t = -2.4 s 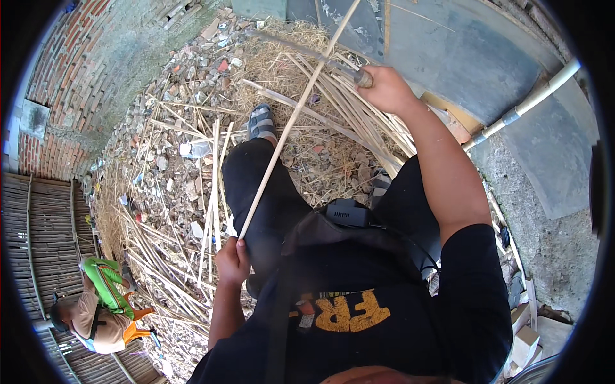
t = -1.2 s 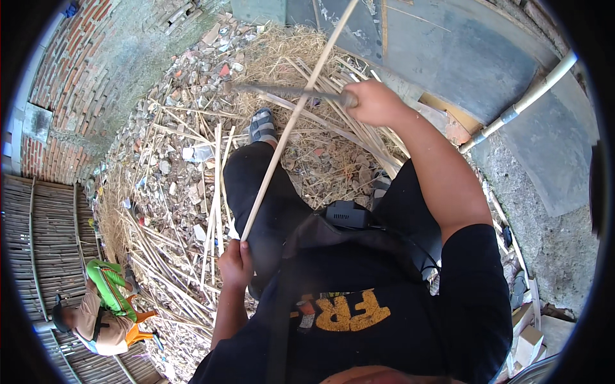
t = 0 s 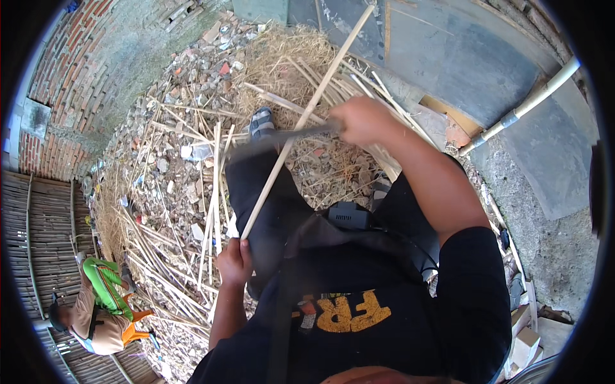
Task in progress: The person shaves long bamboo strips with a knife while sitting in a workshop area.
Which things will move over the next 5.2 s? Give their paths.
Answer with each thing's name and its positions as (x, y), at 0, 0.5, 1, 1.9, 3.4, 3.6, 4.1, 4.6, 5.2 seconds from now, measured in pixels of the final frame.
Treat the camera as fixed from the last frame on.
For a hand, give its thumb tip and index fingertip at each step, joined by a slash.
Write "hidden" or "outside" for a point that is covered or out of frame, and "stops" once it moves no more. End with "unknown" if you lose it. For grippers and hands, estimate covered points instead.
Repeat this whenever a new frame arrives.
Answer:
long bamboo strip: (303, 120) (302, 118) (298, 116) (300, 142) (303, 119) (308, 123) (303, 130) (308, 126) (310, 126)
long knife with wooden handle: (286, 137) (281, 144) (276, 149) (301, 87) (293, 98) (279, 141) (279, 155) (282, 152) (284, 152)
left hand: (245, 240)/(242, 249) (243, 241)/(241, 249) (243, 242)/(242, 250) (240, 263)/(226, 259) (252, 242)/(250, 249) stops
right hand: (345, 126)/(341, 122) (345, 128)/(341, 124) (340, 127)/(335, 121) (358, 105)/(357, 93) (341, 120)/(348, 113) (335, 143)/(337, 133) (336, 142)/(339, 134) (343, 135)/(337, 130) (344, 131)/(341, 125)

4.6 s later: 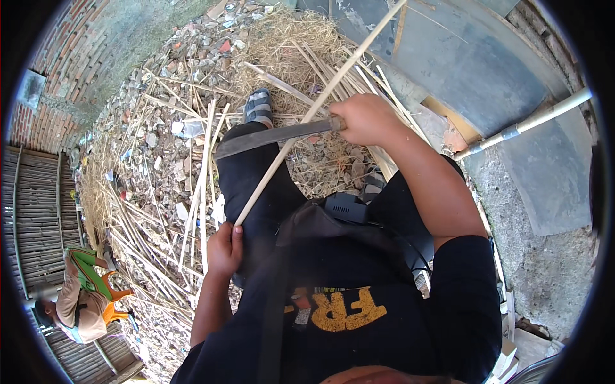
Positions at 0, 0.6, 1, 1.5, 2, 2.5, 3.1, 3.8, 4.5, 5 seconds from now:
long knife with wooden handle: (283, 133) (286, 134) (327, 51) (322, 56) (305, 80) (325, 67) (331, 58) (327, 68) (302, 90) (306, 77)
right hand: (349, 125)/(343, 118) (350, 121)/(348, 114) (365, 95)/(370, 88) (357, 98)/(363, 89) (352, 112)/(358, 107) (366, 100)/(368, 92) (362, 96)/(366, 86) (363, 102)/(366, 95) (353, 116)/(355, 110) (354, 112)/(356, 105)

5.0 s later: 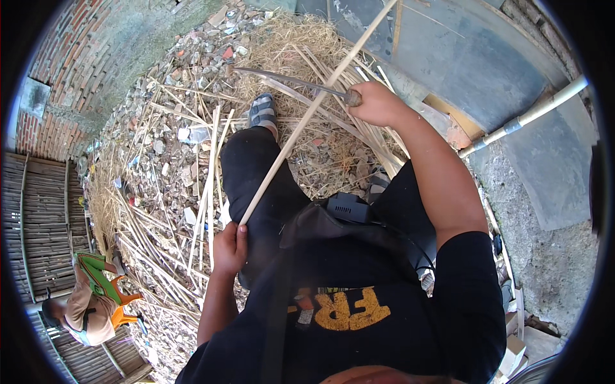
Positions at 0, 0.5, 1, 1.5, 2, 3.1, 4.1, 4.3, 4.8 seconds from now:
long knife with wooden handle: (301, 82) (328, 62) (288, 114) (284, 122) (309, 76) (289, 103) (282, 124) (282, 115) (288, 100)
right hand: (350, 113)/(353, 106) (367, 97)/(366, 86) (351, 120)/(350, 113) (348, 127)/(346, 117) (355, 108)/(357, 100) (350, 119)/(344, 111) (342, 127)/(340, 123) (344, 126)/(343, 119) (348, 118)/(346, 114)

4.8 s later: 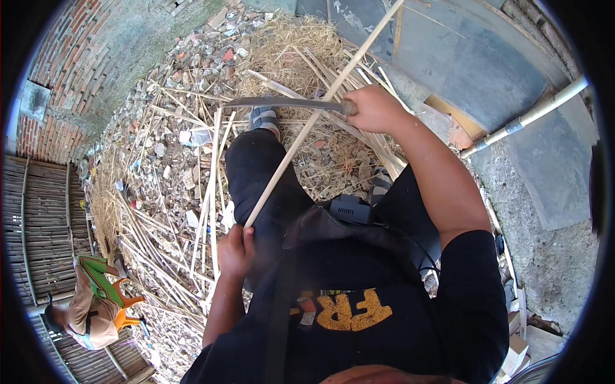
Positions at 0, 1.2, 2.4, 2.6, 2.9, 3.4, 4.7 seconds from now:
long bamboo strip: (318, 112) (315, 155) (310, 107) (313, 106) (299, 104) (300, 111) (305, 118)
long knife with wooden handle: (291, 102) (313, 90) (326, 34) (322, 37) (310, 52) (284, 120) (300, 96)
left hand: (250, 227)/(244, 238) (239, 250)/(227, 252) (243, 242)/(245, 244) (243, 237)/(244, 240) (239, 237)/(237, 241) (246, 236)/(245, 246) (251, 229)/(248, 239)
right hand: (351, 120)/(349, 116) (362, 110)/(362, 102) (358, 74)/(371, 64) (358, 76)/(370, 68) (356, 83)/(365, 73) (352, 117)/(346, 106) (346, 120)/(352, 114)

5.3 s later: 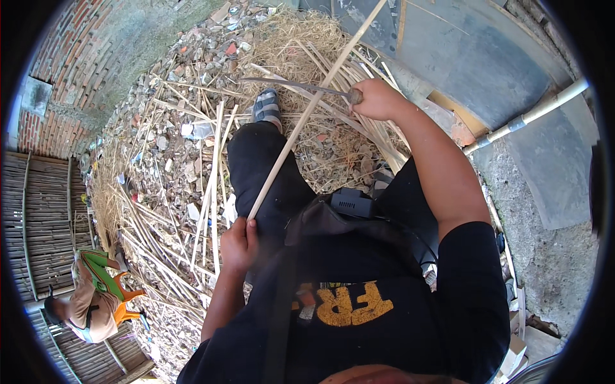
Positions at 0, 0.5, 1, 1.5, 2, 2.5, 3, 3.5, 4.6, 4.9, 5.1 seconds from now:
long knife with wooden handle: (303, 85) (293, 99) (288, 127) (298, 87) (308, 79) (312, 77) (297, 111) (288, 120) (312, 79) (303, 91) (297, 97)
right hand: (351, 112)/(356, 104) (350, 115)/(352, 108) (346, 126)/(347, 117) (347, 112)/(353, 105) (354, 105)/(359, 99) (356, 113)/(359, 105) (352, 120)/(351, 112) (349, 124)/(350, 116) (358, 108)/(362, 100) (351, 115)/(357, 105) (353, 114)/(357, 105)

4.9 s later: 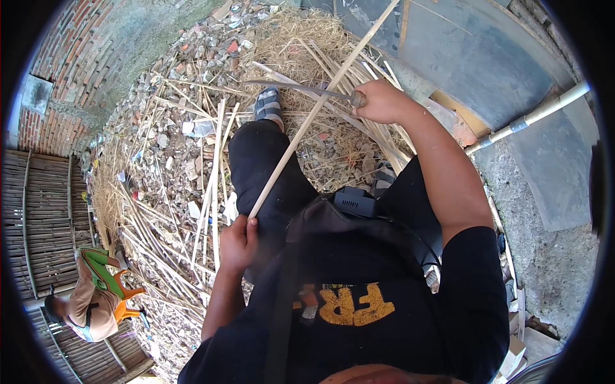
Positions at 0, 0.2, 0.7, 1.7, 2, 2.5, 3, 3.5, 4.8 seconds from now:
long knife with wooden handle: (306, 89) (299, 95) (293, 110) (308, 81) (307, 86) (300, 96) (300, 92) (300, 91) (326, 66)
right hand: (354, 113)/(360, 104) (357, 112)/(360, 104) (349, 122)/(352, 112) (354, 110)/(357, 101) (357, 111)/(357, 101) (351, 114)/(355, 103) (351, 113)/(354, 101) (352, 113)/(353, 101) (365, 101)/(369, 92)

